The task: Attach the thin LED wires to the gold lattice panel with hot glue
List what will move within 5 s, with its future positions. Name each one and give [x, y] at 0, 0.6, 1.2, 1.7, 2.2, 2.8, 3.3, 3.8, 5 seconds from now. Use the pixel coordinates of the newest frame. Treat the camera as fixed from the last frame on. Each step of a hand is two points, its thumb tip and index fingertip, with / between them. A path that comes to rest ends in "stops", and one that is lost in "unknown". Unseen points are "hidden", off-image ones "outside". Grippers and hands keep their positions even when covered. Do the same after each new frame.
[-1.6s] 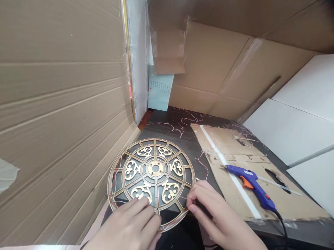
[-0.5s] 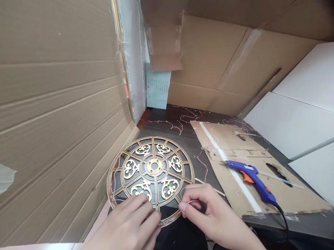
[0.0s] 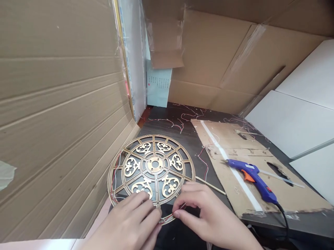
thin red and white LED wire: [175, 211] [178, 210] [180, 211] [179, 207] [176, 206] [178, 205] [178, 209] [177, 211] [196, 210]
left hand: [155, 218]/[157, 226] [154, 218]/[156, 227] [155, 220]/[157, 231] [155, 220]/[156, 231] [161, 216]/[166, 228] [166, 211]/[170, 224] [162, 201]/[175, 194] [163, 203]/[175, 202] [193, 206]/[191, 212]
right hand: [178, 214]/[175, 219] [177, 213]/[179, 214] [179, 214]/[181, 220] [178, 208]/[182, 215] [177, 202]/[183, 214] [177, 203]/[184, 214] [189, 212]/[179, 218] [183, 216]/[183, 223] unknown

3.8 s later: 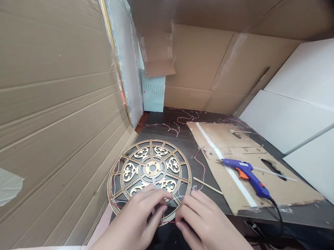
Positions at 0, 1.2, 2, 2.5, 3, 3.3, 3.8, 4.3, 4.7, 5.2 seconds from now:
thin red and white LED wire: [174, 212] [192, 210] [189, 209] [187, 199] [185, 210] [185, 210] [186, 178] [179, 181] [178, 187] [174, 187]
thin wooden stick: [207, 185] [207, 185] [207, 185] [210, 189] [223, 182] stops
left hand: [161, 205]/[172, 203] [188, 206]/[187, 212] [186, 192]/[175, 200] [183, 191]/[174, 205] [177, 189]/[173, 203] [174, 186]/[167, 202] [169, 180]/[164, 198] [172, 181]/[172, 191] [176, 181]/[172, 192] unknown

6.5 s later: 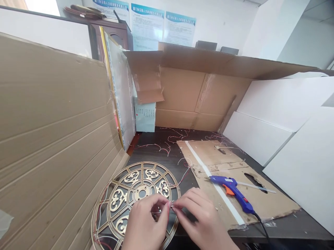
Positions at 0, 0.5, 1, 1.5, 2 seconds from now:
thin red and white LED wire: [172, 206] [172, 202] [171, 192] [173, 210] [176, 210]
left hand: [169, 204]/[172, 210] [164, 206]/[168, 212] [165, 208]/[169, 210] [165, 212]/[171, 210] [170, 215]/[178, 208]
right hand: [178, 205]/[175, 210] [178, 189]/[177, 192] [174, 173]/[168, 160] [171, 217]/[171, 220] [173, 219]/[173, 213]

